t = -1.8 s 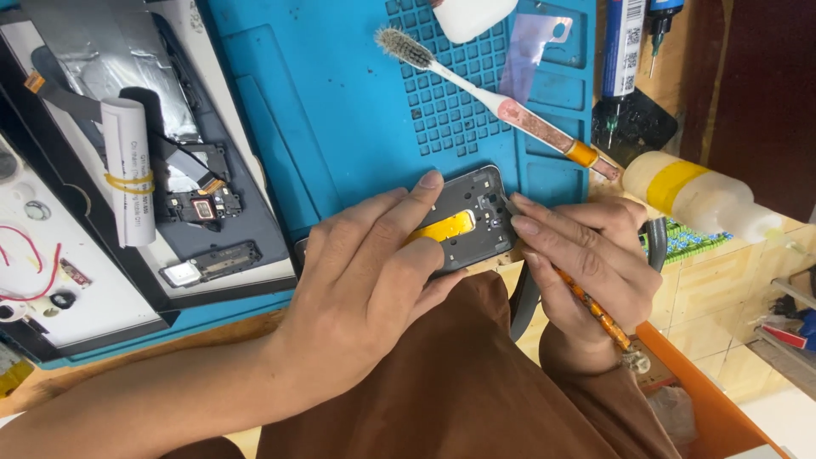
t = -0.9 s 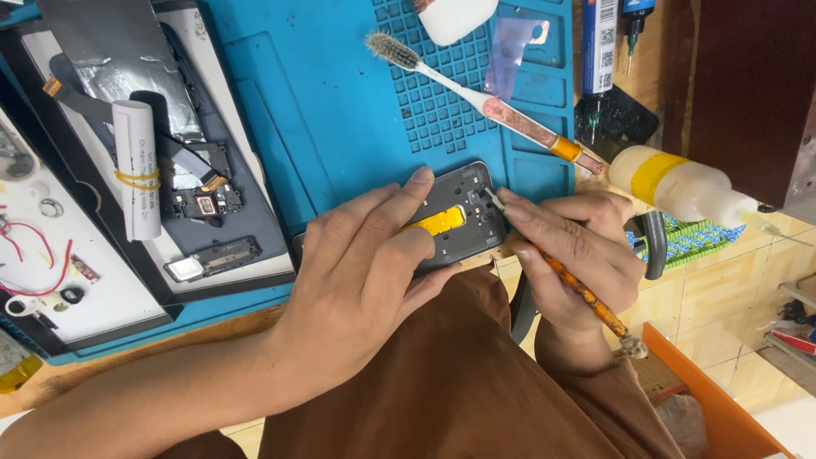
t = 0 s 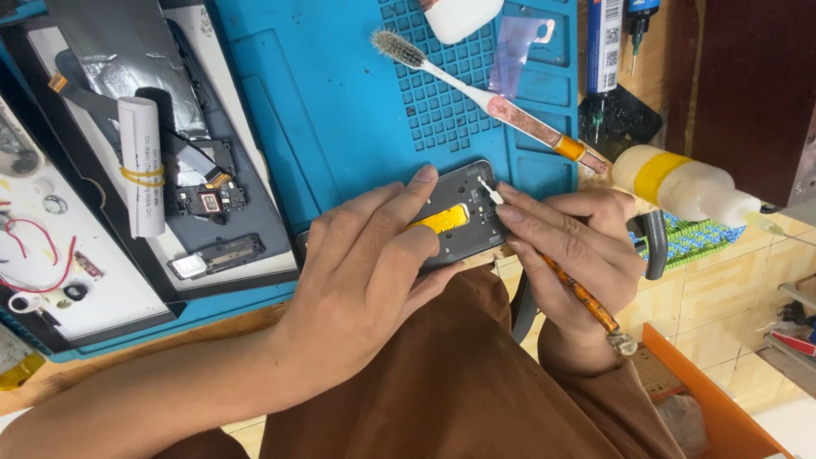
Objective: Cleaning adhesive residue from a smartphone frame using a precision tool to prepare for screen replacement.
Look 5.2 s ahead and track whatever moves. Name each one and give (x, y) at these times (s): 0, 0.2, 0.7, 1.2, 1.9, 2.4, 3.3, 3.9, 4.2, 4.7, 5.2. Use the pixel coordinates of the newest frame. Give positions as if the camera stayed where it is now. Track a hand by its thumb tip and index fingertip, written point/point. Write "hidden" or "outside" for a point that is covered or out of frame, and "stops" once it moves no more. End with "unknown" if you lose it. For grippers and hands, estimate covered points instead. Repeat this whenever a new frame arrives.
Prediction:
dark smartphone frame with yellow tape: (417, 226) (420, 226) (436, 242) (431, 266) (433, 266) (433, 271) (433, 272) (435, 271) (443, 281) (443, 289) (439, 283)
orange-handled precision tool: (558, 270) (573, 278) (524, 318) (517, 329) (510, 332) (502, 328) (502, 327) (518, 310) (554, 303) (574, 293) (522, 276)
left hand: (453, 258)/(422, 255) (454, 259)/(421, 256) (468, 262)/(446, 257) (460, 287)/(434, 284) (469, 285)/(425, 292) (474, 286)/(425, 295) (472, 288)/(427, 296) (480, 294)/(426, 274) (471, 265)/(438, 206) (467, 204)/(484, 196) (467, 195)/(467, 196)
right hand: (515, 234)/(507, 212) (526, 249)/(518, 227) (491, 255)/(484, 239) (478, 262)/(475, 246) (476, 259)/(469, 249) (473, 254)/(465, 244) (476, 261)/(463, 242) (482, 250)/(471, 237) (493, 247)/(487, 235) (515, 252)/(501, 232) (474, 269)/(477, 229)

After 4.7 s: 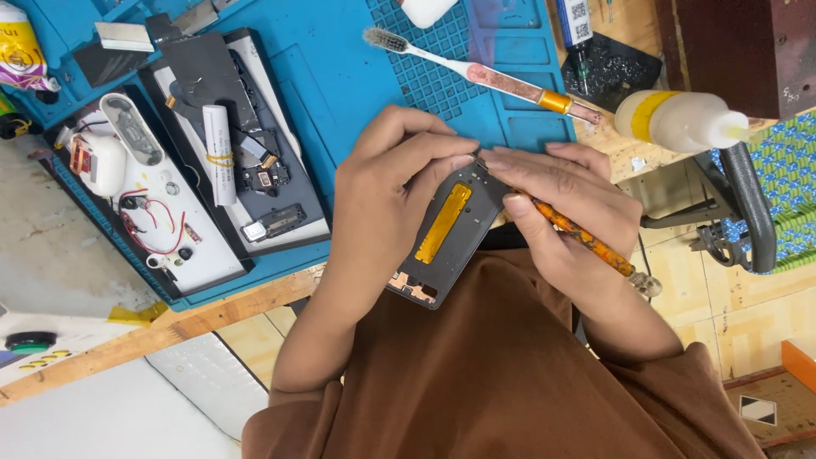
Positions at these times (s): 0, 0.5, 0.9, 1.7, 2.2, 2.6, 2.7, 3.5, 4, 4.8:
orange-handled precision tool: (569, 226) (527, 221) (529, 217) (527, 218) (530, 216) (528, 222) (528, 221) (581, 278) (562, 248) (567, 240)
left hand: (462, 153)/(474, 143) (462, 146)/(460, 145) (458, 147)/(452, 144) (426, 133)/(437, 131) (341, 328)/(343, 319) (189, 363)/(191, 389) (201, 369)/(182, 373) (448, 281)/(462, 230) (445, 250)/(467, 210) (437, 241)/(466, 210)
right hand: (506, 191)/(495, 175) (480, 218)/(481, 181) (477, 216)/(484, 182) (479, 209)/(484, 178) (480, 207)/(487, 177) (481, 214)/(483, 186) (480, 212)/(482, 185) (595, 321)/(548, 213) (533, 216)/(530, 196) (531, 212)/(524, 187)

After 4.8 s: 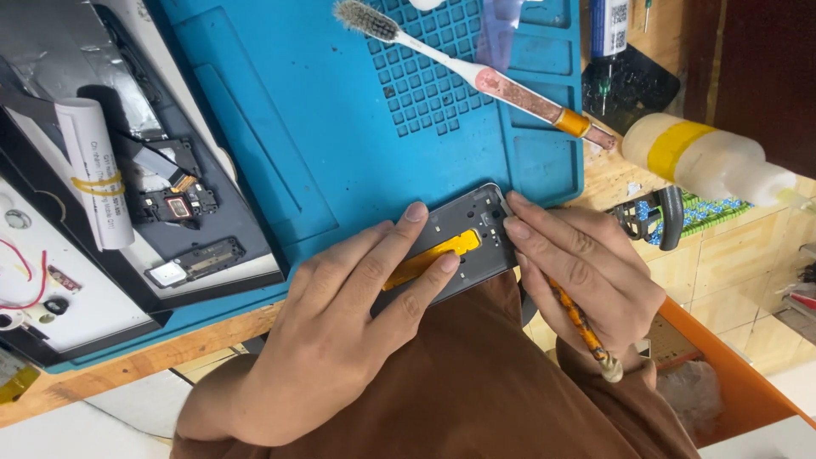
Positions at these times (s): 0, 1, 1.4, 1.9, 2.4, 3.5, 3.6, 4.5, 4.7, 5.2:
dark smartphone frame with yellow tape: (425, 256) (423, 263) (424, 259) (422, 262) (423, 262) (421, 264) (422, 263) (411, 445) outside outside
orange-handled precision tool: (561, 293) (583, 288) (579, 289) (587, 282) (589, 270) (596, 277) (596, 271) (534, 448) outside outside
left hand: (411, 285)/(449, 257) (419, 295)/(448, 257) (419, 291)/(449, 259) (420, 290)/(447, 260) (417, 290)/(450, 261) (416, 291)/(448, 262) (416, 290)/(449, 263) outside outside outside
right hand: (517, 253)/(515, 229) (528, 250)/(524, 233) (522, 248)/(519, 233) (530, 243)/(522, 224) (526, 234)/(524, 221) (532, 239)/(526, 225) (525, 235)/(522, 221) (452, 433)/(450, 382) outside outside

